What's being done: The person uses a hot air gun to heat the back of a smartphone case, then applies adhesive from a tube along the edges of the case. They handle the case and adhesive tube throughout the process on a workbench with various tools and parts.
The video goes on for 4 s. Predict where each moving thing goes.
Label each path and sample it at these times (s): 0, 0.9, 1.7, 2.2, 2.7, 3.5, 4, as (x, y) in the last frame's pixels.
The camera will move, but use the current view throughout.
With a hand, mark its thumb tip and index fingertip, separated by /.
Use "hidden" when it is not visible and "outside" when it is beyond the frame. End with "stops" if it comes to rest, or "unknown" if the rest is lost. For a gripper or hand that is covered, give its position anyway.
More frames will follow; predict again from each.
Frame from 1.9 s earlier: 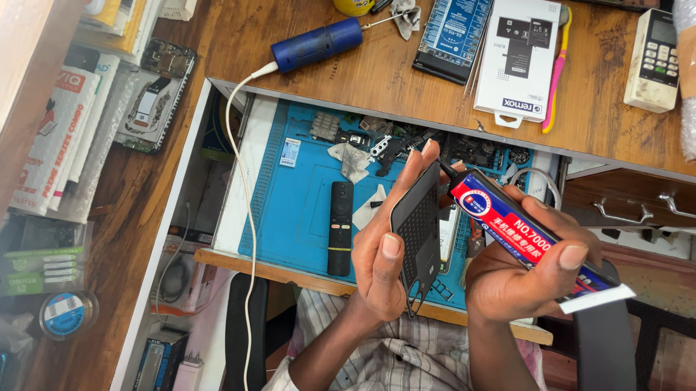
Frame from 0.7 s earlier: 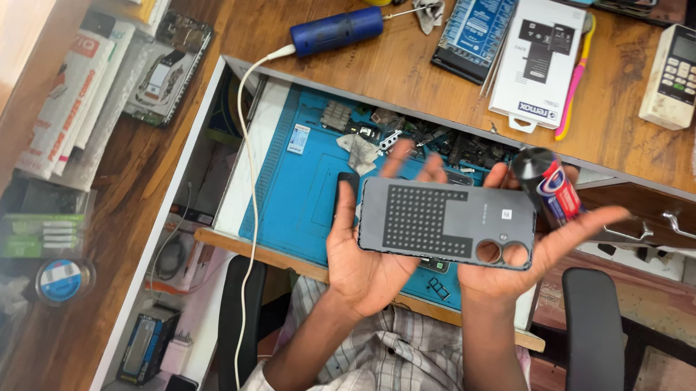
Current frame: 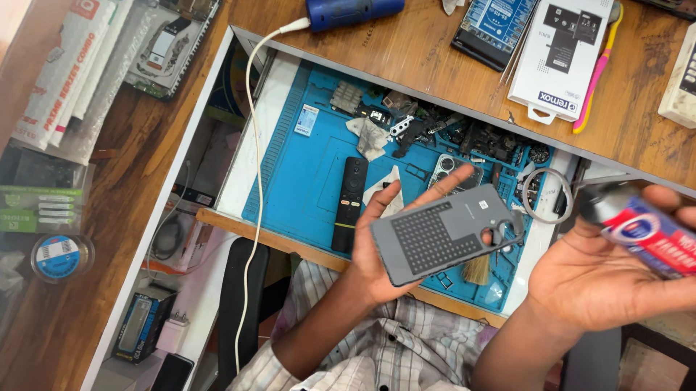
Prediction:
phone back cover: (444, 234) (454, 198) (451, 190) (446, 187) (445, 189) (449, 187) (451, 184)
red and blue adhesive tube: (647, 231) (485, 266) (481, 268) (486, 267) (486, 267) (491, 262) (496, 258)
left hand: (392, 181)/(457, 175) (449, 166)/(502, 152) (448, 164)/(500, 139) (444, 159)/(490, 129) (446, 152)/(490, 127) (448, 149)/(496, 127) (442, 139)/(497, 125)
right hand: outside/(667, 219) (503, 272)/(479, 236) (506, 272)/(480, 242) (514, 272)/(486, 242) (515, 270)/(490, 242) (520, 265)/(496, 238) (524, 259)/(498, 237)

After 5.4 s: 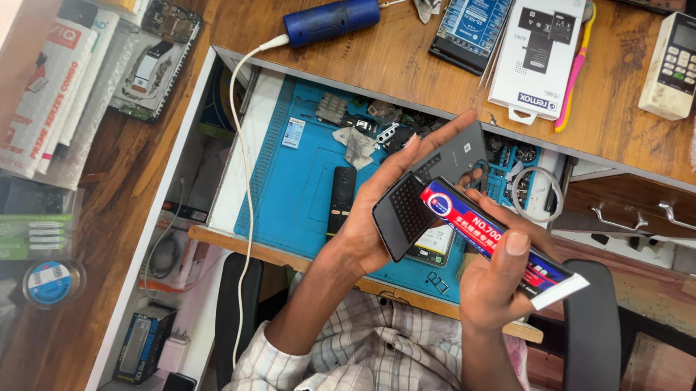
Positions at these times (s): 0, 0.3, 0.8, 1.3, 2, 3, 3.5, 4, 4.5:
red and blue adhesive tube: (495, 239) (490, 243) (499, 239) (504, 236) (512, 232) (518, 225) (520, 226) (526, 223) (533, 218)
right hand: (514, 238)/(495, 225) (511, 241)/(489, 225) (519, 238)/(501, 225) (525, 235)/(504, 222) (529, 231)/(510, 217) (536, 223)/(514, 212) (538, 224)/(516, 215) (547, 219)/(527, 209) (552, 215)/(532, 204)

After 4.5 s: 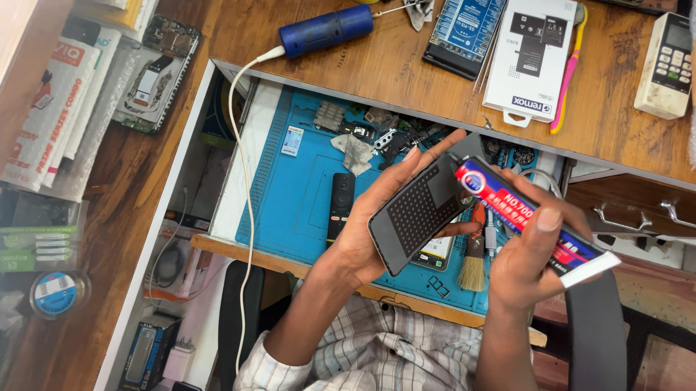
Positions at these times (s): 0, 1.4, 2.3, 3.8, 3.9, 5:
red and blue adhesive tube: (527, 218) (532, 216) (538, 212) (559, 212) stops
left hand: (407, 148)/(462, 135) (407, 153)/(460, 137) (417, 170)/(460, 137) (426, 183)/(466, 142) stops
right hand: (545, 216)/(527, 205) (550, 211)/(531, 203) (556, 210)/(540, 198) (583, 207)/(564, 196) stops

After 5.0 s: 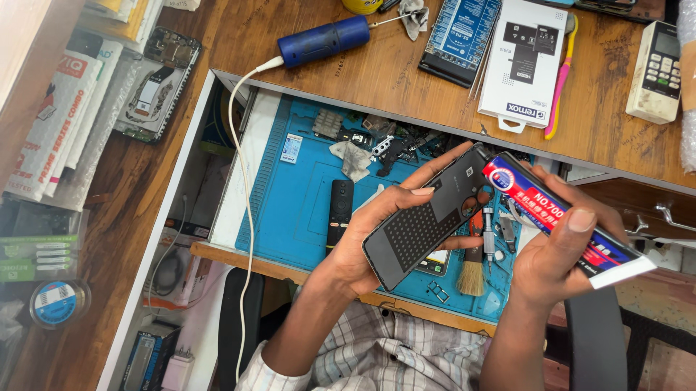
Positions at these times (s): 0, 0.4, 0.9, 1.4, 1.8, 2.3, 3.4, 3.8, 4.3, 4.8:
phone back cover: (427, 216) (424, 215) (399, 203) (382, 210) (296, 163) (237, 189) (309, 169) (311, 168) (327, 168) (340, 174)
red and blue adhesive tube: (558, 217) (548, 219) (575, 195) (487, 208) (375, 215) (325, 215) (367, 203) (368, 204) (375, 210) (379, 223)
small black tube cap: hidden hidden hidden hidden hidden (374, 202) (424, 196) (423, 197) (407, 206) (394, 216)
white wiping cloth: (371, 199) (371, 199) (371, 199) (371, 199) (371, 199) (371, 224) (397, 156) stops
left hand: (426, 188)/(465, 146) (420, 190)/(458, 146) (389, 237)/(364, 119) (414, 245)/(395, 164) (374, 253)/(352, 190) (329, 230)/(310, 196) (364, 220)/(356, 185) (365, 221)/(357, 188) (367, 226)/(359, 196) (378, 239)/(366, 209)
right hand: (584, 208)/(565, 198) (574, 217)/(554, 205) (649, 208)/(580, 184) (543, 194)/(494, 191) (453, 204)/(388, 174) (373, 210)/(368, 194) (423, 203)/(419, 178) (421, 205)/(417, 180) (405, 213)/(407, 193) (401, 205)/(404, 198)

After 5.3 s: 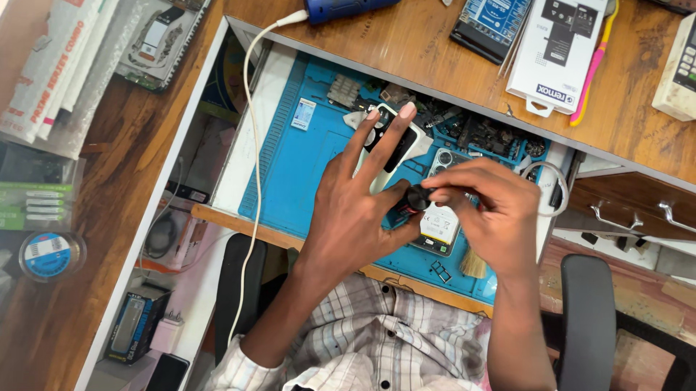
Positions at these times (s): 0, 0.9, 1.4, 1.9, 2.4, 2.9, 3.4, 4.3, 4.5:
phone back cover: (391, 147) (384, 180) (477, 220) (515, 224) (515, 225) (524, 233) (526, 234) (469, 224) (462, 226)
red and blue adhesive tube: (407, 203) hidden hidden (403, 185) stops
left hand: (413, 218)/(403, 192) (346, 155)/(327, 92) (447, 193)/(440, 140) (435, 209)/(456, 149) (441, 227)/(452, 151) (436, 236)/(442, 154) (442, 247)/(431, 161) (421, 239)/(430, 166) (425, 232)/(433, 162)
right hand: (429, 186)/(432, 175) (445, 157)/(444, 141) (516, 230)/(471, 204) (546, 242)/(515, 203) (543, 246)/(515, 205) (549, 259)/(521, 214) (549, 263)/(522, 219) (445, 247)/(511, 207) (436, 246)/(501, 207)

